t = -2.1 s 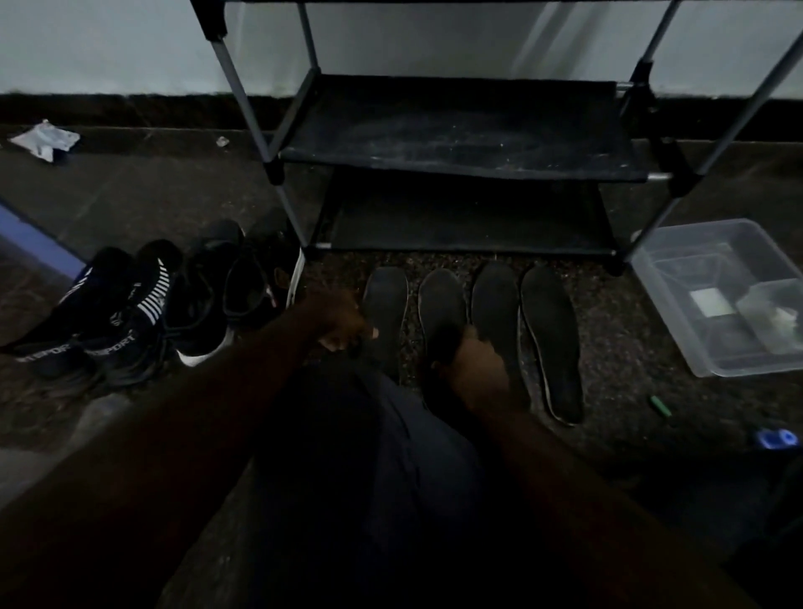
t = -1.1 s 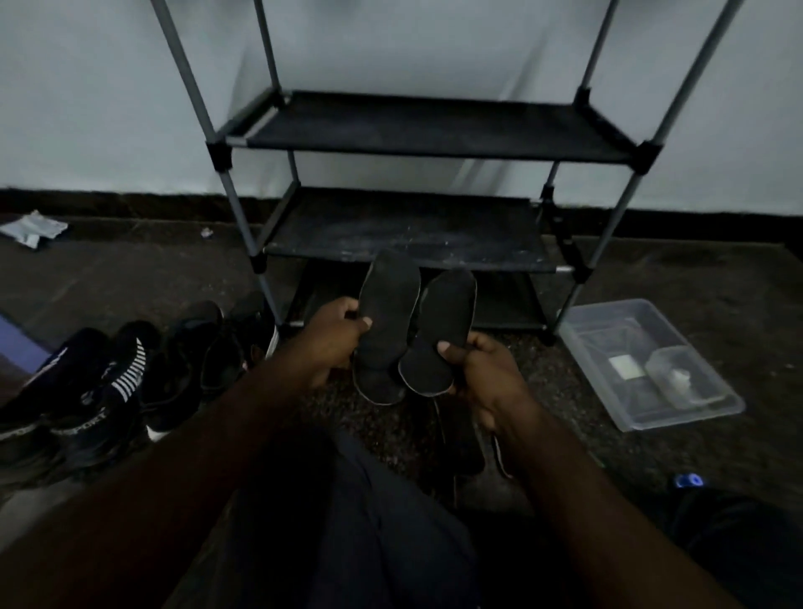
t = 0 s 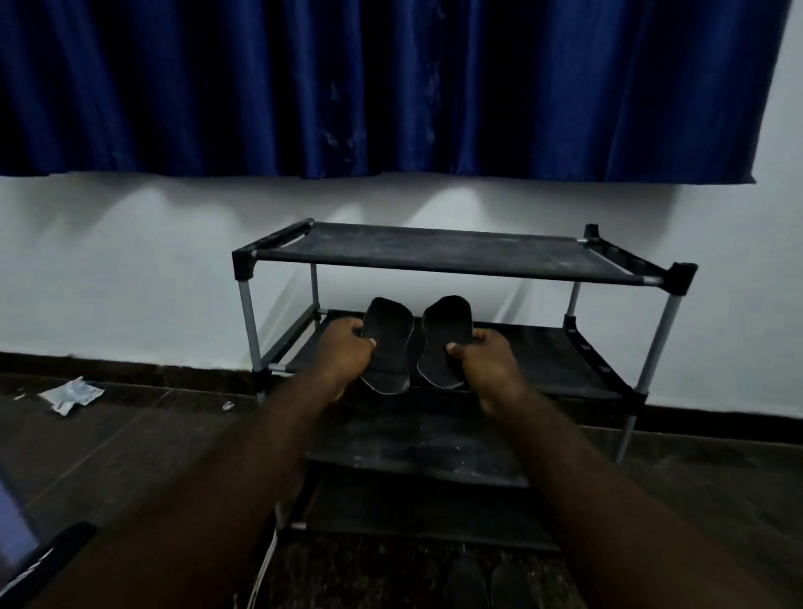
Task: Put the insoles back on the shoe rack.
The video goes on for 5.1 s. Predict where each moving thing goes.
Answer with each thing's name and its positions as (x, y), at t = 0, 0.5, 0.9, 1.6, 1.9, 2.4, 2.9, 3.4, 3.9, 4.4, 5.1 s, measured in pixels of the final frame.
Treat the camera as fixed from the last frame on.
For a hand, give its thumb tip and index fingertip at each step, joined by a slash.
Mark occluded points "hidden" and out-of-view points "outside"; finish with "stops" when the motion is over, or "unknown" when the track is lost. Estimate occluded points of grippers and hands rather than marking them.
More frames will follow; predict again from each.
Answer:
black insole: (444, 342) (428, 338) (420, 348) stops
black insole: (467, 583) (467, 583) (467, 583) (467, 583) (467, 583) (467, 583) outside outside (480, 573) (479, 374) (470, 337)
black insole: (512, 586) (512, 586) (512, 586) (512, 586) (512, 586) (512, 586) outside outside (545, 595) (549, 394) (518, 353)
left hand: (373, 341)/(378, 332) (368, 337)/(367, 332) (364, 349)/(354, 340) (362, 344)/(361, 339) (354, 335)/(352, 332) (468, 552)/(474, 565) outside outside (471, 598)/(472, 590) (463, 390)/(469, 379) (462, 341)/(458, 341)
right hand: (446, 346)/(450, 342) (428, 342)/(443, 333) (432, 356)/(438, 353) (430, 357)/(436, 355) (435, 349)/(442, 345) (514, 556)/(510, 567) outside outside outside (565, 406)/(569, 392) (523, 357)/(534, 347)

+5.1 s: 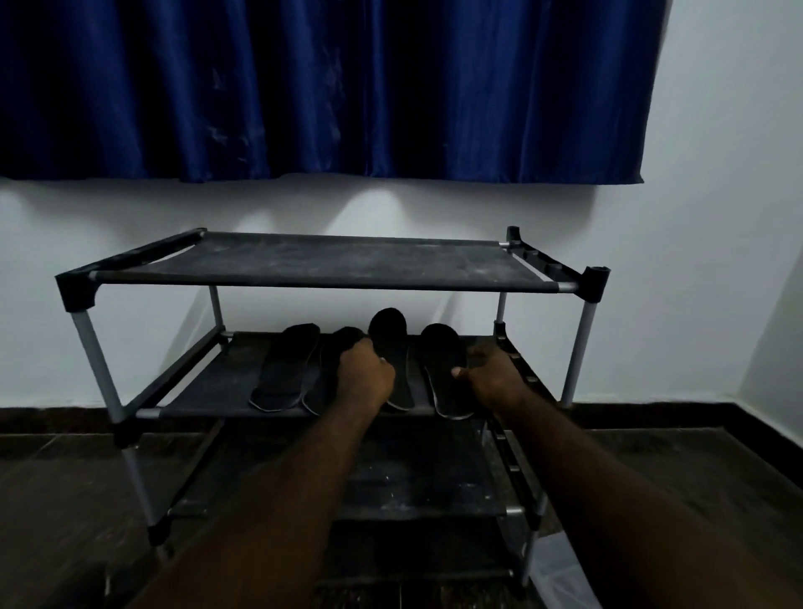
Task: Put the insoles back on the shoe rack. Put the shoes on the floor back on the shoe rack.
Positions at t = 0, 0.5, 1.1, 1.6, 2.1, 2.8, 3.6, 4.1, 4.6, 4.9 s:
left hand: (379, 363)/(375, 363) (405, 372)/(379, 369) (428, 383)/(392, 375) (430, 396)/(395, 386) (432, 396)/(395, 381) (373, 460)/(356, 428) outside outside outside outside
right hand: (449, 375)/(460, 363) (433, 373)/(452, 380) (423, 380)/(442, 378) (423, 382)/(446, 374) (428, 377)/(451, 370) (366, 408)/(377, 393) outside outside outside outside

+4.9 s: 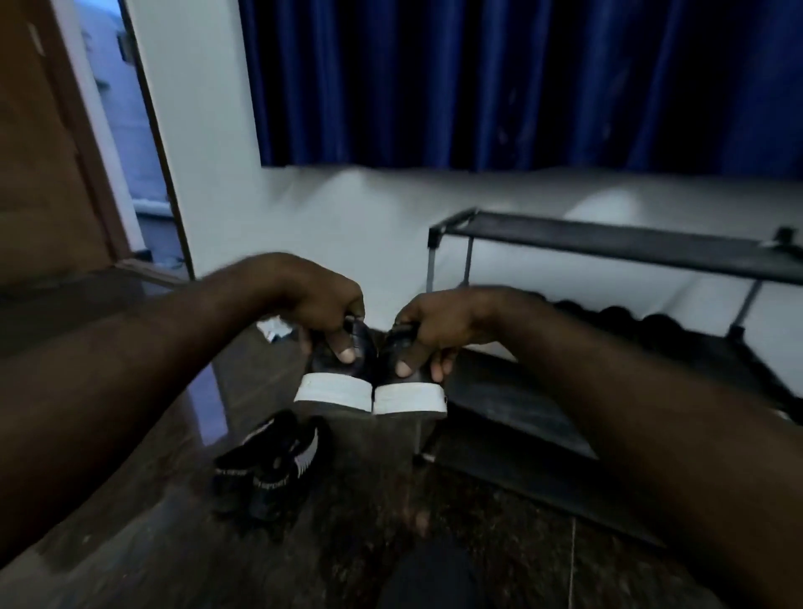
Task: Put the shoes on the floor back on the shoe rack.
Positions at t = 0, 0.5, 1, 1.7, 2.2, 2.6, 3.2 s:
black sneaker with white sole: (339, 370) (536, 163) (711, 222) (726, 215) stops
black sneaker with white sole: (409, 374) (650, 162) outside outside outside outside outside
left hand: (346, 364)/(351, 352) (562, 151)/(539, 115) (707, 221)/(721, 209) (765, 252)/(702, 200) (769, 246)/(696, 208) (766, 258)/(708, 207) (776, 249)/(695, 209)
right hand: (406, 377)/(399, 361) (644, 163)/(652, 124) outside (783, 256)/outside (792, 256)/outside (788, 253)/outside (782, 248)/outside

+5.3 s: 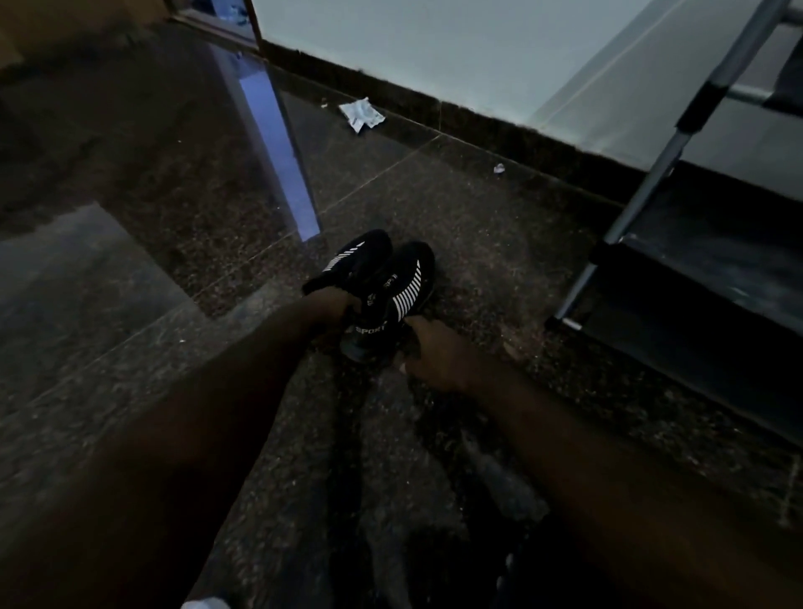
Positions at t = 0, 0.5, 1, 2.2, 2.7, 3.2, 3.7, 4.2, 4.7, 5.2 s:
black striped sport shoe: hidden (377, 329) (392, 348) hidden hidden hidden hidden hidden hidden hidden
black striped sport shoe: (393, 301) (437, 325) (450, 355) hidden hidden hidden hidden hidden hidden hidden
right hand: (406, 365)/(410, 323) (445, 385)/(450, 360) (468, 372)/(472, 346) unknown

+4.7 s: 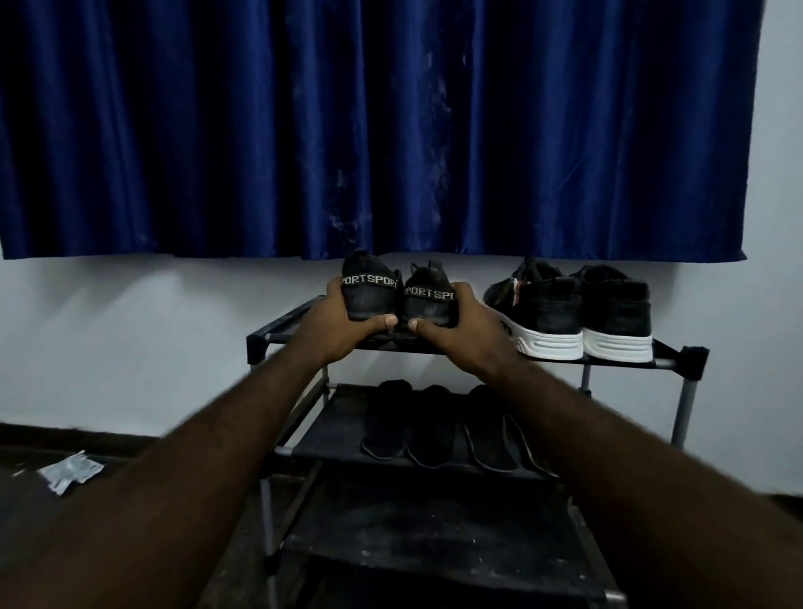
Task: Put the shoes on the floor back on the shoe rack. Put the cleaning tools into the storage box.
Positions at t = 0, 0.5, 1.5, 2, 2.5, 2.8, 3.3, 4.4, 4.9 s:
left hand: (396, 318)/(349, 279) (393, 341)/(339, 303) outside outside outside outside outside outside outside
right hand: (413, 320)/(437, 293) (425, 331)/(449, 296) outside outside outside outside outside outside outside

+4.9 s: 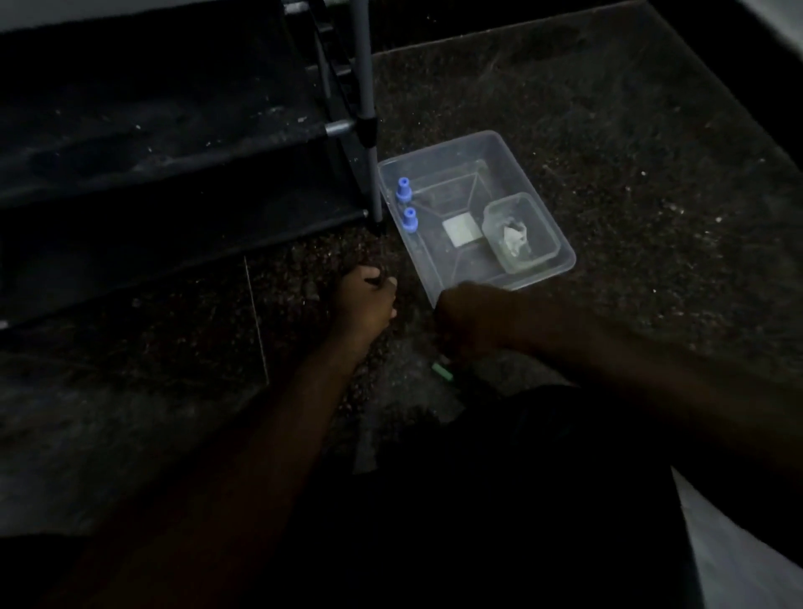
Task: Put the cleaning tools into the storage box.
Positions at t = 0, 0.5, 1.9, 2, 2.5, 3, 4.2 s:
clear plastic storage box: (474, 220) (474, 220) (478, 222) (478, 223) (477, 222) (477, 221) (428, 144)
left hand: (390, 279)/(380, 274) (387, 298)/(381, 293) (448, 313)/(420, 259) (449, 311)/(419, 259) (448, 310)/(418, 257) (447, 311)/(419, 259) (436, 281)/(388, 226)
right hand: (447, 334)/(448, 335) (433, 311)/(427, 311) (427, 234)/(420, 225) (425, 234)/(414, 218) (408, 213)/(405, 193) (424, 204)/(428, 184) (446, 201)/(453, 195)

